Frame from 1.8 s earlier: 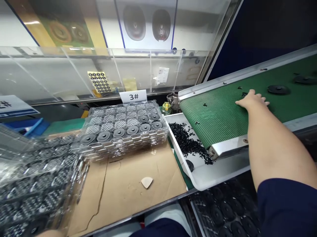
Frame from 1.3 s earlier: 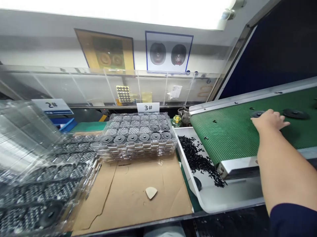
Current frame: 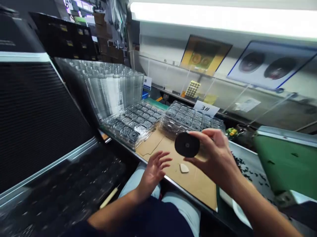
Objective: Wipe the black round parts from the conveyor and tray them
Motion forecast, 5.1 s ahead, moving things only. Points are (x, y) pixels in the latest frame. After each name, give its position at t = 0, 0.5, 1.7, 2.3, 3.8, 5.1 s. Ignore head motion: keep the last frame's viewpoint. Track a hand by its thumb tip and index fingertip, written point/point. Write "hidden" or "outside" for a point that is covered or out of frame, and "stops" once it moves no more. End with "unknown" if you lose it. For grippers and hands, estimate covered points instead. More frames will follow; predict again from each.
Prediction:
black round part: (187, 145) (168, 158) (169, 153) (176, 153) (178, 158) (171, 150)
cream wedge-shaped sponge: (184, 169) (184, 169) (172, 144) (186, 171) (188, 153) (180, 164)
left hand: (163, 170)/(162, 153) (166, 161)/(164, 149) (170, 152)/(170, 149) (175, 153)/(176, 150) (178, 158)/(178, 154) (172, 151)/(170, 145)
right hand: (183, 153)/(189, 131) (164, 167)/(168, 151) (174, 152)/(170, 147) (186, 169)/(183, 168) (186, 155)/(183, 152) (179, 164)/(175, 161)

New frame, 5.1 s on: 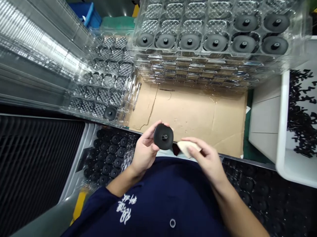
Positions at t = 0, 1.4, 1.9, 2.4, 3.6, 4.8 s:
black round part: (163, 137) (173, 151) (176, 152) hidden (179, 148) (170, 145)
cream wedge-shaped sponge: (187, 148) (192, 126) (206, 139) (181, 129) (172, 144) (170, 125)
left hand: (163, 145)/(161, 121) (167, 147)/(178, 137) (171, 153)/(182, 138) unknown
right hand: (186, 144)/(180, 139) (191, 130)/(182, 124) (202, 144)/(195, 132) (188, 136)/(176, 131) (177, 163)/(169, 146) (175, 140)/(162, 132)

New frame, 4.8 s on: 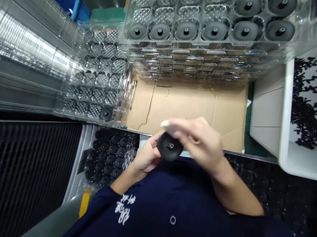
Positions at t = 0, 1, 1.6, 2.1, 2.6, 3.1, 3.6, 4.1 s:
black round part: (170, 145) (164, 136) (173, 143) (173, 151) (168, 157) (166, 145) (163, 142) (163, 141)
cream wedge-shaped sponge: (168, 126) (169, 135) (164, 146) (184, 145) (159, 136) (193, 137) (188, 139) (173, 149)
left hand: (169, 151)/(176, 132) (163, 146)/(166, 124) (167, 154)/(168, 126) (172, 165)/(172, 133) (172, 157)/(177, 142) (170, 152)/(170, 129) (155, 146)/(165, 127) (159, 150)/(162, 125)
right hand: (174, 141)/(159, 133) (180, 143)/(170, 133) (180, 157)/(172, 142) (187, 155)/(176, 144) (174, 146)/(160, 135) (192, 140)/(188, 130) (190, 138)/(187, 131) (177, 150)/(170, 141)

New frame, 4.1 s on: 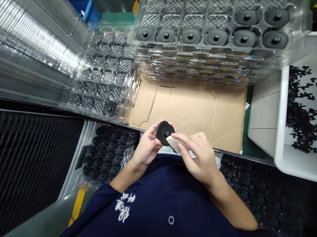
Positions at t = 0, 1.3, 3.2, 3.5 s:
black round part: (165, 133) (161, 136) (104, 194) (104, 194)
cream wedge-shaped sponge: (174, 143) (208, 123) stops
left hand: (162, 141)/(164, 120) (159, 148)/(157, 120) (101, 194)/(97, 196) (114, 172)/(111, 170)
right hand: (178, 143)/(171, 135) (172, 139)/(170, 129) (158, 131)/(162, 128) (185, 121)/(191, 112)

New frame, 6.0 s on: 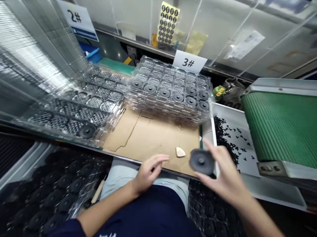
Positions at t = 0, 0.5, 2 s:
black round part: (202, 162) (154, 165) (146, 163)
cream wedge-shaped sponge: (180, 152) (180, 152) (147, 158)
left hand: (160, 162)/(167, 159) (153, 173)/(157, 158) (146, 165)/(150, 151)
right hand: (195, 166)/(201, 136) (155, 166)/(148, 161) (149, 161)/(144, 154)

